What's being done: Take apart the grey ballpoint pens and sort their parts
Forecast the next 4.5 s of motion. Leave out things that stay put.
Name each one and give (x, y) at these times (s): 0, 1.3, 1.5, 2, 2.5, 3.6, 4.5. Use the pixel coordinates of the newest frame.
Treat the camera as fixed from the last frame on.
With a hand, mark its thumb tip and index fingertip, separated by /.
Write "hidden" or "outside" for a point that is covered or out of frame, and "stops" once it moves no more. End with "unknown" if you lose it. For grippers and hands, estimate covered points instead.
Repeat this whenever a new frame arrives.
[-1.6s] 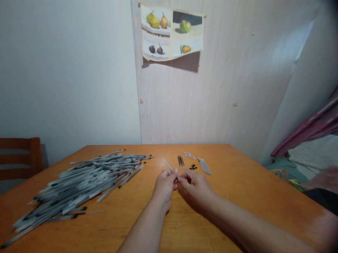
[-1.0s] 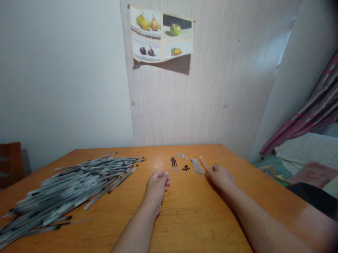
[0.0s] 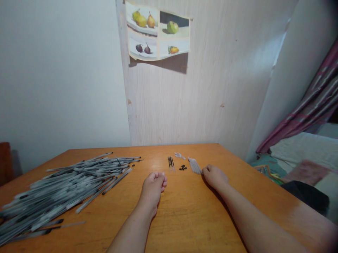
grey ballpoint pen (barrel): hidden hidden hidden hidden (117, 182) hidden (175, 162)
left hand: (167, 172)/(165, 178) (155, 172)/(154, 175) (146, 171)/(147, 174) (105, 186)/(108, 188) (104, 192)/(108, 192) unknown
right hand: (205, 169)/(206, 175) (185, 175)/(190, 184) (185, 175)/(190, 184) (184, 175)/(188, 183) (185, 175)/(189, 182) (184, 174)/(187, 182) (183, 172)/(183, 180)

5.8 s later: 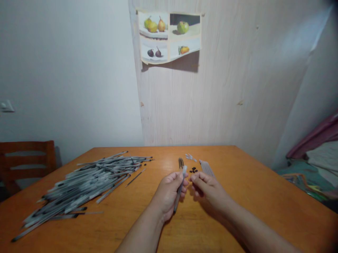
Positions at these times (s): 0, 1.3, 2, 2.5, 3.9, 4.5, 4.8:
grey ballpoint pen (barrel): (180, 190) (186, 195) (185, 196) (185, 197) (174, 188) (171, 186) (171, 187)
clear pen cap: hidden (195, 178) (194, 179) (194, 180) (204, 168) (197, 162) (192, 161)
left hand: (185, 174)/(187, 177) (195, 185)/(193, 190) (195, 183)/(193, 190) (197, 186)/(194, 191) (177, 175)/(179, 176) (173, 174)/(173, 176) (173, 174)/(173, 176)
right hand: (191, 177)/(192, 186) (197, 171)/(198, 182) (196, 172)/(196, 181) (197, 172)/(198, 181) (204, 170)/(209, 170) (203, 165)/(202, 165) (194, 163)/(196, 163)

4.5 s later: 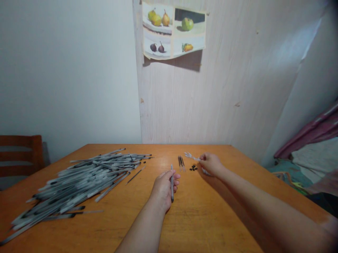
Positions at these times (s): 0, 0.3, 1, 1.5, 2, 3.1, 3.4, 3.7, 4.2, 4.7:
grey ballpoint pen (barrel): (172, 183) (172, 184) (172, 183) (174, 179) (176, 175) stops
clear pen cap: (198, 160) (192, 159) (190, 156) (191, 159) (191, 159) hidden hidden hidden hidden hidden
left hand: (174, 172)/(175, 173) (174, 172)/(175, 173) (174, 171)/(175, 173) (170, 169)/(172, 169) (174, 167)/(173, 166) (183, 169)/(179, 174) stops
right hand: (202, 163)/(201, 163) (193, 161)/(195, 161) (193, 159)/(193, 159) (187, 181)/(192, 190) (184, 185)/(185, 194) (188, 187)/(191, 191) (190, 180)/(190, 195) (188, 183)/(190, 193) (184, 187)/(191, 190) (189, 180)/(190, 191)

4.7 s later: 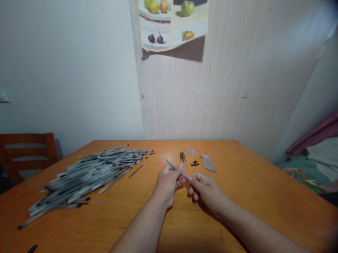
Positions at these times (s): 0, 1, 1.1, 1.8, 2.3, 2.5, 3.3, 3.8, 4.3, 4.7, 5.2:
grey ballpoint pen (barrel): (176, 169) (175, 167) (175, 167) (171, 167) stops
small black pen tip: hidden (188, 177) (188, 178) (188, 180) (196, 172) (199, 168) (198, 165) (207, 170) (204, 170) (203, 170) (197, 164)
left hand: (182, 164)/(180, 170) (182, 165)/(179, 171) (182, 165)/(179, 171) (178, 164)/(175, 171) (172, 162)/(172, 169) stops
right hand: (189, 176)/(190, 186) (189, 176)/(190, 188) (190, 175)/(191, 191) (186, 181)/(191, 184) (195, 174)/(197, 179) (200, 169)/(200, 173) (200, 167)/(201, 169) (209, 166)/(208, 166) (207, 171)/(204, 172) (204, 171)/(204, 172) (196, 166)/(200, 168)

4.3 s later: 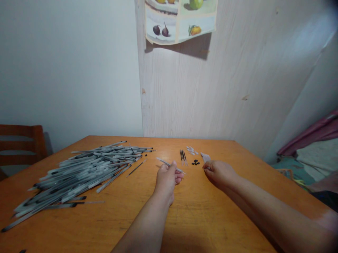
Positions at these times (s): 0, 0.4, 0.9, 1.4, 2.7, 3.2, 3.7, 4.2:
grey ballpoint pen (barrel): (170, 165) (170, 166) (171, 166) (171, 165) (171, 166) (171, 166) (163, 164) (155, 163)
small black pen tip: (204, 169) (203, 169) (197, 162) (198, 165) (198, 164) hidden hidden hidden
black ink refill: hidden hidden hidden hidden hidden (183, 173) (185, 173) (191, 161)
left hand: (176, 161)/(175, 168) (176, 161)/(175, 169) (175, 161)/(175, 168) (176, 161)/(175, 169) (176, 161)/(175, 169) (176, 161)/(176, 169) (170, 157)/(169, 165) (161, 155)/(162, 164)
right hand: (208, 170)/(204, 171) (205, 170)/(204, 170) (196, 165)/(200, 167) (200, 166)/(201, 168) (199, 165)/(201, 168) (189, 172)/(191, 178) (200, 181)/(202, 187) (203, 170)/(205, 175)

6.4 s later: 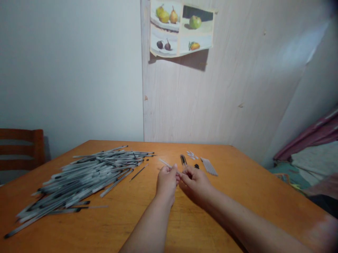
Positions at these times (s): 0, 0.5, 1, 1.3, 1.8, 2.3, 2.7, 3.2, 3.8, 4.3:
grey ballpoint pen (barrel): (170, 167) (210, 161) (216, 167) (215, 167) (214, 167) (215, 167) (215, 167) hidden hidden hidden
left hand: (176, 163)/(175, 171) (181, 166)/(179, 171) (181, 166)/(179, 172) (180, 167)/(179, 172) (180, 167)/(178, 172) (180, 167)/(179, 172) (180, 167)/(178, 172) (173, 165)/(171, 168) (155, 162)/(155, 165) (121, 167)/(122, 166)
right hand: (181, 175)/(183, 180) (216, 168)/(219, 175) (223, 173)/(225, 178) (223, 173)/(223, 178) (223, 174)/(219, 175) (224, 174)/(220, 174) (221, 170)/(219, 171) (213, 171)/(215, 177) stops

